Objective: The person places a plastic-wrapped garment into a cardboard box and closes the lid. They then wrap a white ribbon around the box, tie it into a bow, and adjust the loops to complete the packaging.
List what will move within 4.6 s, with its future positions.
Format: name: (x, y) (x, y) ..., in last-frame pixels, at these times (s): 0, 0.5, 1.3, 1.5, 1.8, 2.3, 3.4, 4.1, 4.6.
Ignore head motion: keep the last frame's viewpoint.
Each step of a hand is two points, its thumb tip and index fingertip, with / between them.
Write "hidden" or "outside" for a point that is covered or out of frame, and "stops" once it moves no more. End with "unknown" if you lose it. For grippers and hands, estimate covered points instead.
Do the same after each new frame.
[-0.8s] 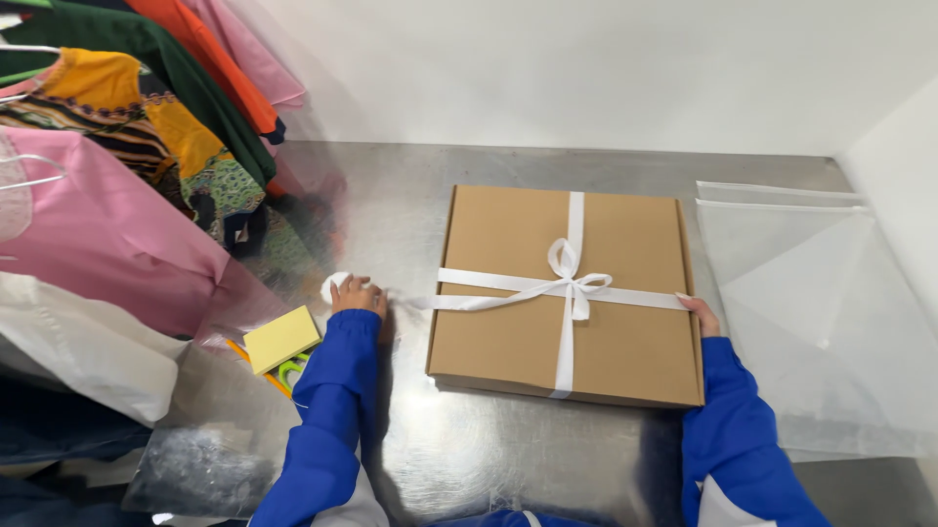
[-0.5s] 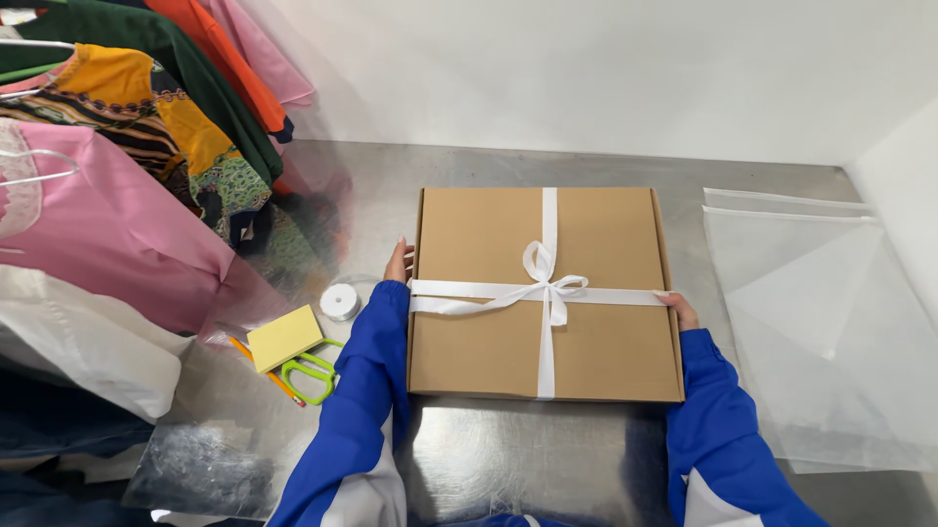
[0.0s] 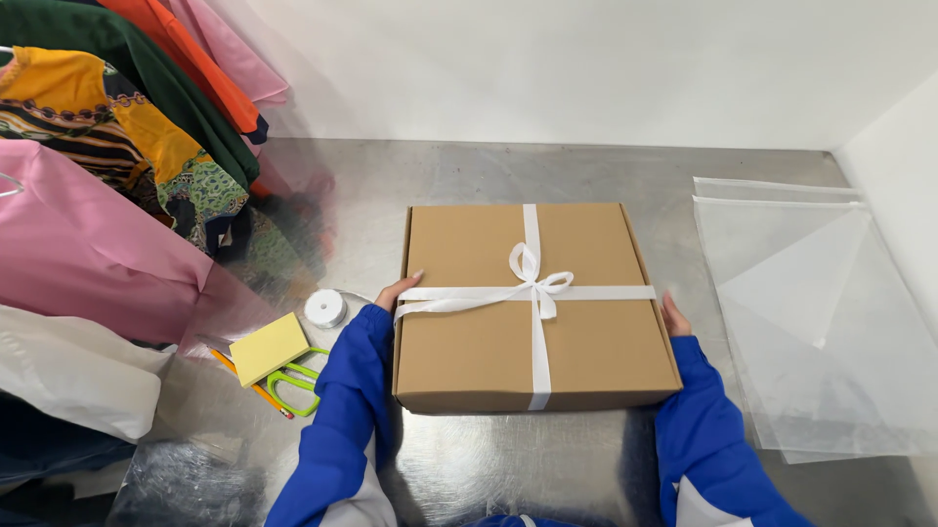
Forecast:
brown cardboard box tied with white ribbon: (528, 303) (536, 297) (523, 290) (524, 288) (517, 284) stops
left hand: (422, 272)/(428, 276) (431, 292)/(432, 292) (405, 286)/(397, 307) (405, 288)/(391, 291) (407, 290)/(387, 280) (397, 287)/(387, 291) (378, 278)/(393, 274) (397, 287)/(397, 278) (407, 293)/(401, 275)
right hand: (647, 292)/(632, 297) (641, 282)/(639, 289) (620, 294)/(635, 293) (632, 297)/(643, 291) (613, 303)/(627, 282) (625, 295)/(637, 281) (633, 282)/(643, 267) (640, 282)/(648, 266) (630, 286)/(636, 267)

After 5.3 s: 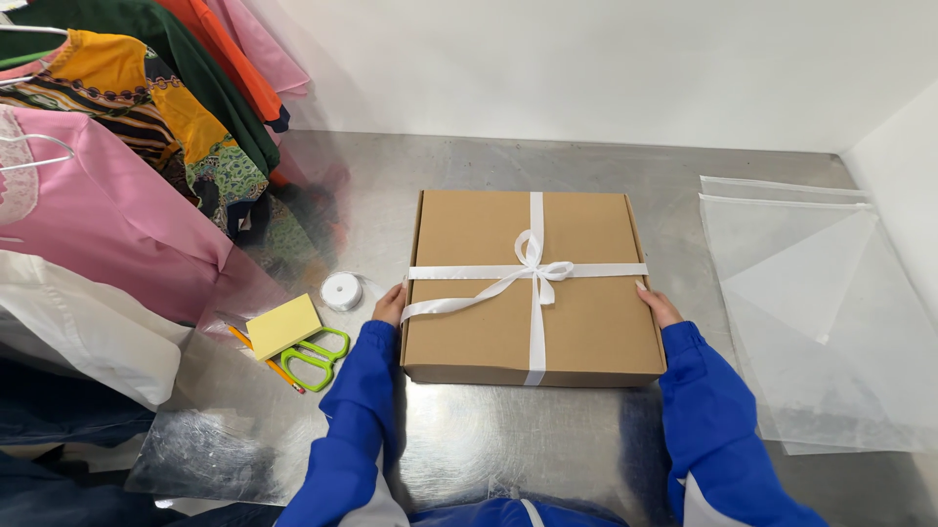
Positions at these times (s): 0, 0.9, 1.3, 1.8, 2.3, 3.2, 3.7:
left hand: (414, 279)/(414, 276) (405, 280)/(398, 269) (400, 262)/(392, 259) (389, 287)/(408, 278) (391, 263)/(400, 262) (402, 269)/(397, 257) (359, 346)/(324, 343)
right hand: (618, 281)/(636, 283) (639, 279)/(627, 295) (634, 286)/(622, 302) (633, 280)/(623, 291) (628, 280)/(623, 291) (638, 269)/(651, 264) (561, 294)/(563, 273)

